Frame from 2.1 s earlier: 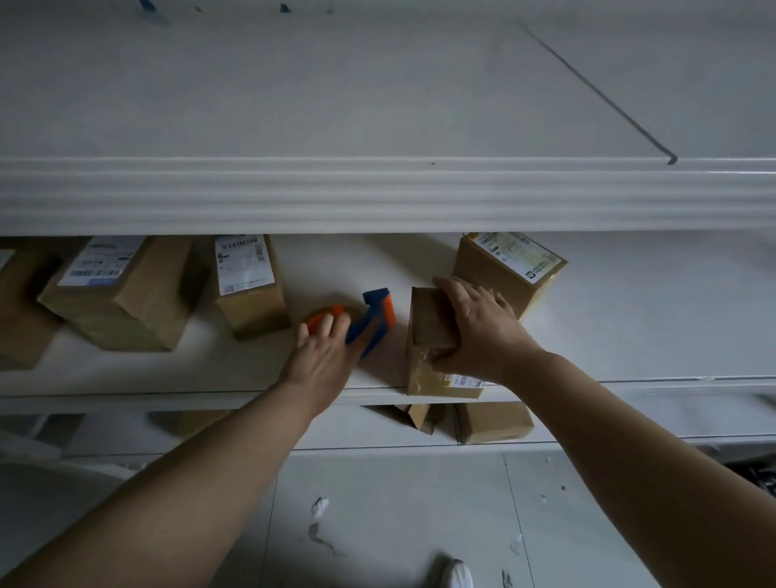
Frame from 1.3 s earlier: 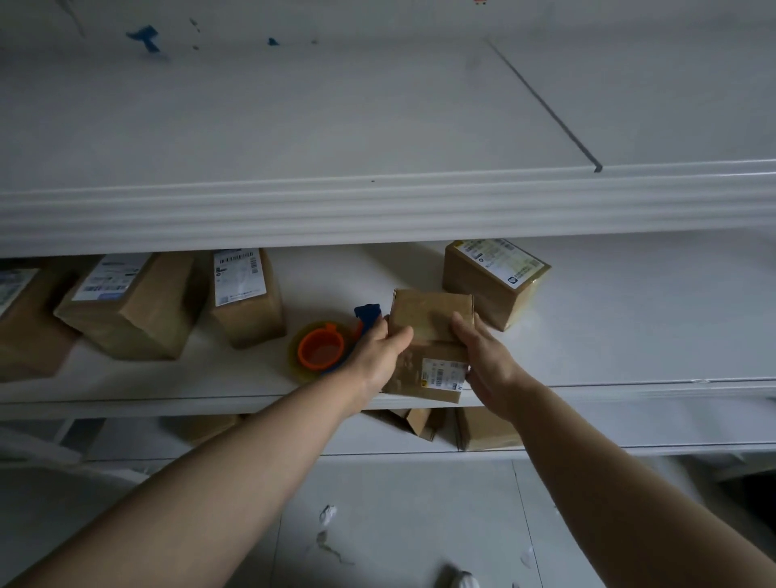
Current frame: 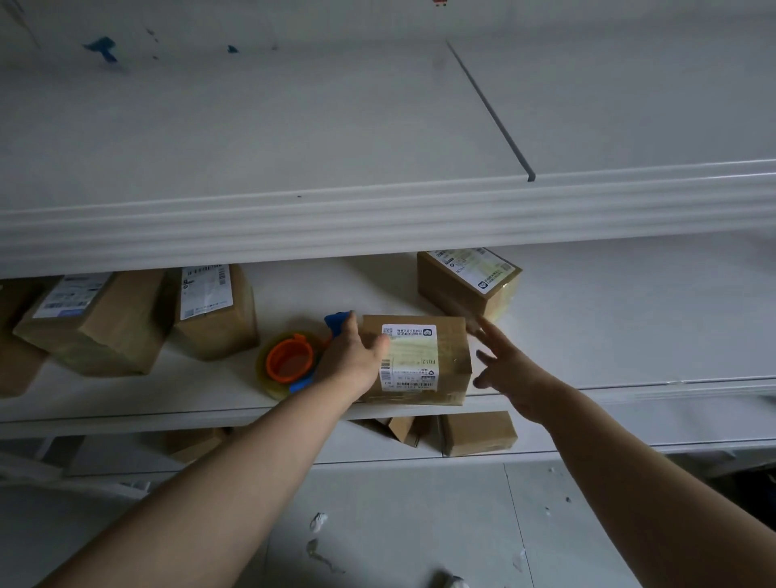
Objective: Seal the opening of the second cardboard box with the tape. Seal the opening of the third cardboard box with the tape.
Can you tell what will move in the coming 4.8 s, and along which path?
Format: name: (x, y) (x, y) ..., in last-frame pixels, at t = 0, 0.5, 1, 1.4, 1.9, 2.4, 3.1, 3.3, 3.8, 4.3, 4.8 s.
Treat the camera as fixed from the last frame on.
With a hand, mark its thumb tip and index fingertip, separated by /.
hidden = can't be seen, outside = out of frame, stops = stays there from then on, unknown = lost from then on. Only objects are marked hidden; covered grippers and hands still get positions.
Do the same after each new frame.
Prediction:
blue and orange tape dispenser: (298, 360) (298, 360) (298, 360) (298, 360) (298, 360) (297, 364) (313, 336) (315, 328) (318, 337) stops
cardboard box with small white and yellow label: (415, 360) (415, 354) (428, 362) (416, 337) (429, 300) stops
cardboard box with large white and green label: (468, 285) (468, 285) (468, 285) (468, 280) (495, 283) (489, 291) stops
narrow cardboard box with white label and small hole: (215, 309) (215, 309) (215, 309) (215, 309) (215, 309) (215, 309) (217, 314) (209, 324) (189, 346) (195, 369) (188, 360)
left hand: (383, 330)/(352, 312) (389, 307)/(388, 310) (399, 349)/(369, 331) (413, 395)/(410, 327) (405, 343)/(419, 286) (247, 342)/(260, 312) (225, 306)/(230, 284) (217, 326)/(222, 310) (183, 382)/(166, 349) (152, 398)/(127, 316) (136, 406)/(146, 330)
right hand: (476, 387)/(464, 318) (461, 317)/(441, 352) (469, 341)/(469, 382) (483, 325)/(473, 284) (476, 313)/(477, 270) (341, 332)/(316, 313) (296, 365)/(280, 341) (272, 340)/(269, 312) (235, 352)/(221, 320) (235, 368)/(235, 334) (196, 363)/(225, 350)

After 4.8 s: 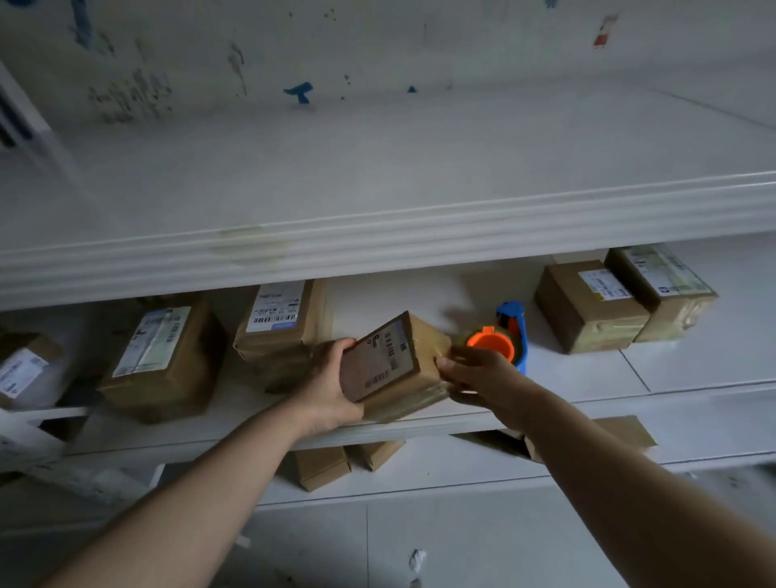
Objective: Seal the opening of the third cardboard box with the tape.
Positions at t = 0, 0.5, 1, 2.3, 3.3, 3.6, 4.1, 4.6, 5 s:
blue and orange tape dispenser: (500, 343) (500, 343) (500, 343) (500, 343) (499, 349) (510, 330) (516, 318) (445, 364) (350, 424)
narrow cardboard box with white label and small hole: (395, 367) (402, 366) (400, 358) (404, 374) (431, 375) stops
left hand: (368, 412)/(358, 340) (399, 364)/(369, 328) (356, 379)/(350, 337) (366, 399)/(354, 343) (439, 338)/(454, 322) (531, 350)/(512, 325) (533, 328)/(512, 307) (484, 344)/(444, 332) (366, 456)/(353, 383)
right hand: (437, 364)/(437, 355) (442, 353)/(446, 335) (432, 381)/(447, 358) (454, 390)/(453, 383) (519, 357)/(507, 347) (574, 342)/(562, 331) (582, 340)/(577, 331) (527, 362)/(508, 362) (443, 368)/(419, 392)

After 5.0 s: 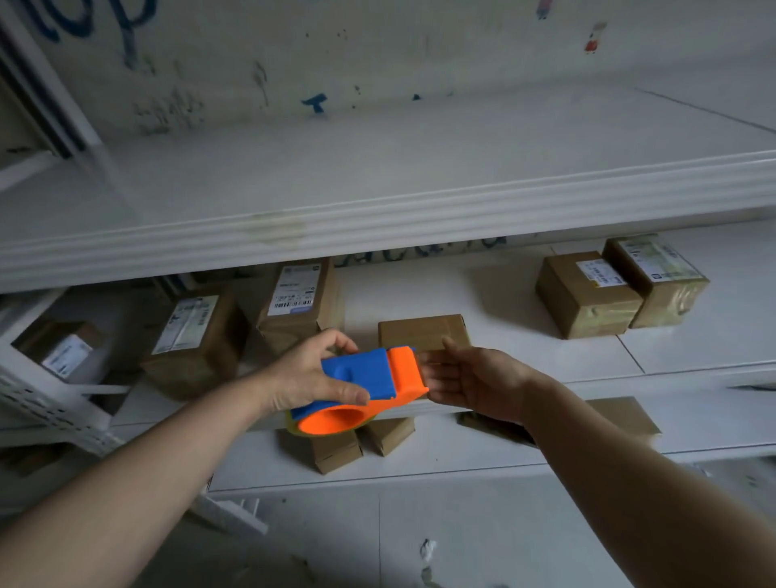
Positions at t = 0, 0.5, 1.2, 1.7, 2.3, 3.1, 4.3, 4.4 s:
blue and orange tape dispenser: (359, 389) (373, 392) (394, 383) (360, 344) (372, 327) (371, 332) (375, 337) (400, 338)
narrow cardboard box with white label and small hole: (424, 339) (424, 339) (424, 339) (424, 339) (424, 339) (424, 339) (436, 356) (460, 357)
left hand: (371, 402)/(362, 352) (376, 418)/(378, 365) (389, 423)/(395, 359) (337, 370)/(364, 326) (354, 350)/(374, 312) (349, 355)/(373, 314) (358, 362)/(380, 321) (384, 364)/(403, 323)
right hand: (442, 342)/(421, 363) (445, 373)/(441, 372) (450, 368)/(441, 372) (508, 327)/(504, 331) (499, 322)/(496, 328) (480, 349)/(477, 351) (448, 385)/(435, 299) (473, 386)/(458, 300)

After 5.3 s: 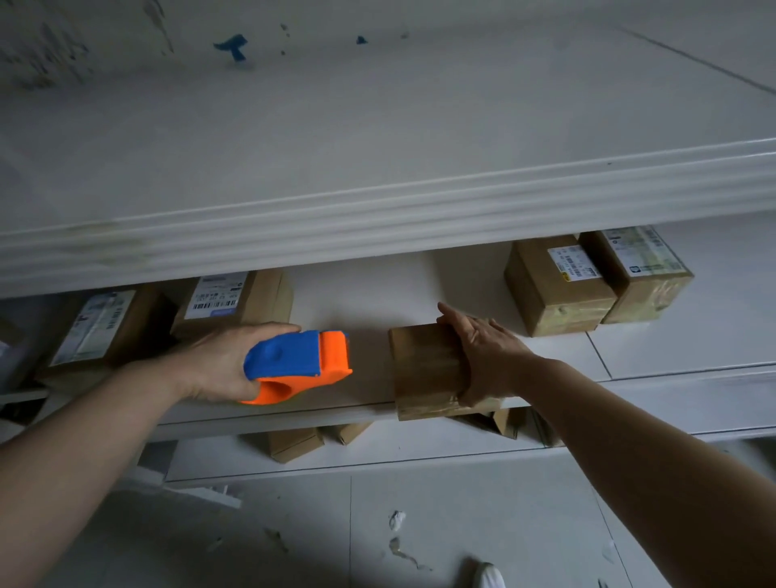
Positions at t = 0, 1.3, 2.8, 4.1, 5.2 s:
blue and orange tape dispenser: (295, 365) (305, 377) (344, 359) (299, 346) (328, 369)
narrow cardboard box with white label and small hole: (443, 369) (410, 355) (434, 356) (436, 372) (436, 369)
left hand: (266, 392)/(304, 335) (292, 411)/(308, 333) (323, 376)/(352, 314) (253, 357)/(310, 299) (291, 377)/(334, 322)
right hand: (454, 402)/(439, 301) (397, 397)/(384, 291) (413, 399)/(396, 292) (451, 403)/(447, 299) (402, 422)/(391, 329)

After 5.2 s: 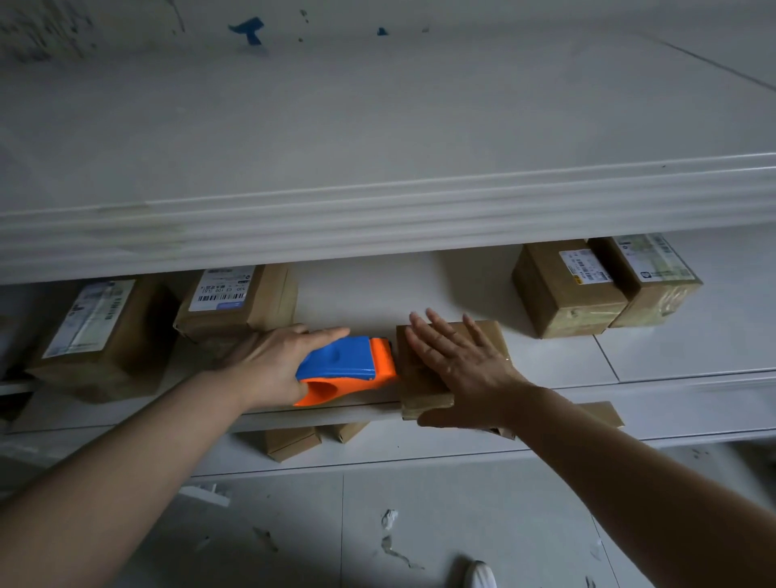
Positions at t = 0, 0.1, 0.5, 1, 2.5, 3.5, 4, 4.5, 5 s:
blue and orange tape dispenser: (342, 367) (343, 369) (342, 359) (425, 334) (359, 357) (442, 350) (318, 347) (332, 369) (338, 373)
narrow cardboard box with white label and small hole: (452, 370) (456, 369) (427, 348) (457, 369) (453, 361) (448, 382) (451, 370) stops
left hand: (303, 375)/(348, 319) (304, 375)/(348, 321) (322, 384)/(344, 308) (392, 350)/(438, 271) (320, 368)/(368, 306) (400, 348)/(461, 292) (269, 354)/(336, 301) (289, 368)/(348, 324) (303, 372)/(349, 326)
right hand: (418, 424)/(408, 328) (414, 432)/(400, 335) (415, 392)/(404, 281) (450, 393)/(456, 273) (429, 382)/(409, 281) (467, 408)/(465, 304) (473, 404)/(466, 307) (462, 404)/(453, 304) (419, 419)/(412, 317)

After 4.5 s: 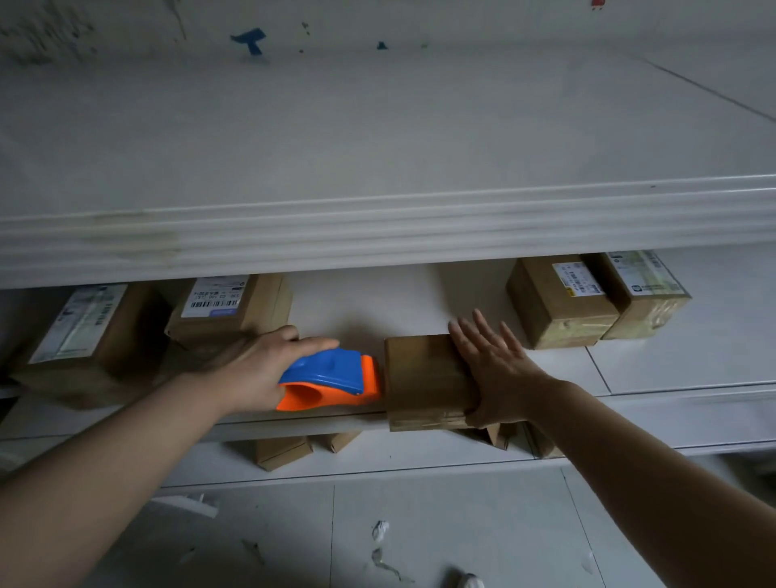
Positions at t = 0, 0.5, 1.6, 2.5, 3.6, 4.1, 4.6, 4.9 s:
blue and orange tape dispenser: (326, 378) (332, 382) (392, 343) (347, 367) (385, 348) (298, 378) (322, 377) (303, 381)
left hand: (282, 376)/(343, 333) (296, 381)/(344, 335) (338, 365)/(393, 288) (301, 372)/(352, 313) (335, 348)/(397, 294) (255, 372)/(315, 326) (283, 375)/(335, 327) (267, 389)/(314, 336)
right hand: (456, 415)/(448, 314) (412, 430)/(407, 326) (442, 399)/(443, 282) (420, 416)/(399, 307) (461, 412)/(463, 313) (460, 415)/(458, 315) (400, 440)/(384, 341) (378, 408)/(384, 316)

